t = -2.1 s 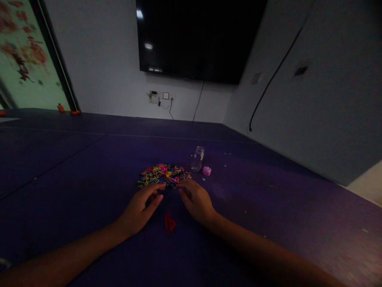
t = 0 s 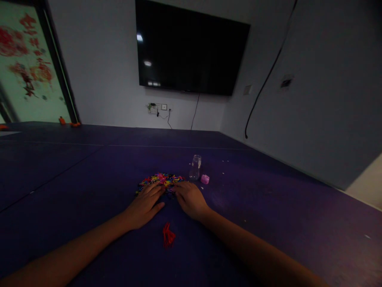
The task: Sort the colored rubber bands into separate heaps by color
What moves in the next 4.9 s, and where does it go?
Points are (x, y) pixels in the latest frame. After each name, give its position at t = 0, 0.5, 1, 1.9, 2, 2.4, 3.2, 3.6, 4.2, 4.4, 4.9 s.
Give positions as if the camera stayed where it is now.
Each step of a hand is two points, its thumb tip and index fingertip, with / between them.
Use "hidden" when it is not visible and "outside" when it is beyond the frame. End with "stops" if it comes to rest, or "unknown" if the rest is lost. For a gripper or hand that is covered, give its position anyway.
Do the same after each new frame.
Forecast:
red rubber band: (165, 187) (165, 191) (171, 231) hidden hidden hidden hidden hidden hidden hidden hidden
left hand: (164, 204)/(167, 191) (162, 201)/(167, 198) (172, 228)/(170, 237) (167, 210)/(172, 200) (167, 210)/(171, 199) stops

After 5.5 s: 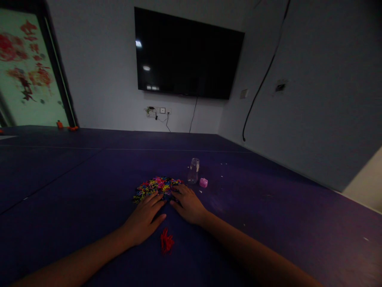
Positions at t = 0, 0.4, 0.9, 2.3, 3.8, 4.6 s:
red rubber band: hidden hidden hidden (171, 189) (164, 239) (162, 244)
left hand: (165, 216)/(168, 203) (166, 216)/(167, 204) (165, 216)/(167, 204) (165, 216)/(167, 203) (162, 226)/(166, 230) (166, 224)/(160, 235)
right hand: (171, 203)/(169, 195) (171, 201)/(171, 192) (172, 200)/(170, 190) (173, 199)/(169, 194) (161, 243)/(171, 238) (163, 243)/(170, 239)

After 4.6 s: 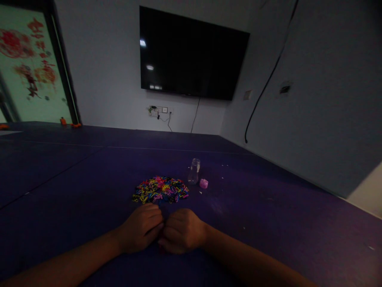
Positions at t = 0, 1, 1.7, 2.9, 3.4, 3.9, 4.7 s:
red rubber band: hidden (185, 187) (181, 186) (181, 186) (183, 186) (181, 186) (163, 191)
left hand: (164, 224)/(158, 234) (160, 207)/(165, 205) (160, 208)/(163, 202) (162, 209)/(164, 202) (162, 210)/(165, 202) (162, 209)/(164, 203) (160, 206)/(164, 193)
right hand: (160, 242)/(168, 239) (186, 182)/(184, 191) (182, 183)/(181, 194) (182, 185)/(179, 189) (183, 185)/(181, 191) (182, 186)/(179, 189) (169, 206)/(162, 197)

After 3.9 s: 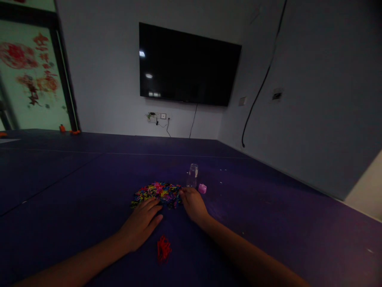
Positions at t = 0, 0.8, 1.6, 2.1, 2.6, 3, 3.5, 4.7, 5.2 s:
red rubber band: (180, 192) (162, 197) (163, 229) (165, 240) hidden hidden hidden hidden hidden
red rubber band: hidden hidden hidden hidden hidden (182, 194) (181, 196) (160, 210) (162, 219)
left hand: (161, 217)/(163, 210) (159, 213)/(163, 200) (162, 224)/(161, 232) (163, 237)/(163, 245) (165, 239)/(170, 239) (167, 252)/(171, 244) (167, 250)/(170, 244) (158, 213)/(162, 203) (160, 219)/(164, 222)
right hand: (181, 192)/(178, 195) (168, 213)/(161, 204) (172, 205)/(171, 209) (185, 199)/(178, 193) (186, 198)/(179, 188) (186, 198)/(178, 187) (185, 200)/(177, 190) (168, 216)/(157, 216) (176, 210)/(166, 210)

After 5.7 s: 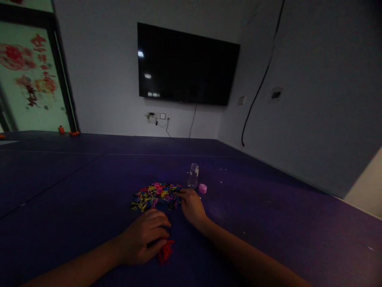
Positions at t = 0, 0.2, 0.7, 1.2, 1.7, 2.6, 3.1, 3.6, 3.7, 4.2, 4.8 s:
red rubber band: hidden hidden hidden (178, 191) (177, 192) (160, 212) (167, 240) hidden hidden hidden hidden
left hand: (165, 241)/(171, 242) (165, 239)/(170, 240) (165, 234)/(168, 238) (164, 227)/(168, 230) (164, 226)/(168, 228) (160, 217)/(164, 220) (164, 238)/(169, 243) (157, 211)/(164, 209) (155, 205)/(162, 201) (160, 202)/(165, 195) (159, 201)/(163, 200)
right hand: (184, 200)/(174, 197) (183, 201)/(173, 195) (182, 200)/(173, 196) (182, 198)/(173, 192) (181, 199)/(171, 191) (171, 222)/(158, 216) (185, 196)/(178, 192) (175, 203)/(167, 195) (172, 206)/(164, 196) (166, 211)/(162, 198) (162, 208)/(158, 197)

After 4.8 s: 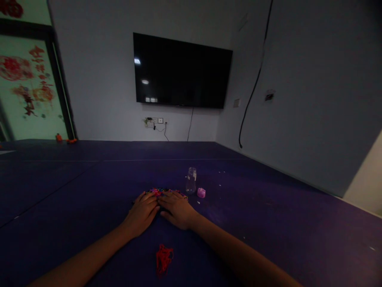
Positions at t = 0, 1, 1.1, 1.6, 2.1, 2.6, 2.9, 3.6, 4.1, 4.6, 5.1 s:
left hand: (158, 207)/(161, 206) (160, 210)/(163, 206) (160, 211)/(163, 205) (160, 211)/(162, 204) (159, 210)/(161, 206) (159, 211)/(161, 202) (159, 211)/(162, 199) (158, 212)/(164, 196) (159, 212)/(164, 198) (158, 209)/(162, 204) (158, 210)/(163, 207)
right hand: (161, 214)/(156, 203) (165, 208)/(160, 204) (165, 209)/(160, 205) (165, 208)/(161, 207) (165, 208)/(161, 207) (164, 209)/(161, 207) (165, 208)/(160, 204) (166, 207)/(160, 198) (165, 208)/(159, 200) (163, 213)/(158, 208) (163, 213)/(158, 207)

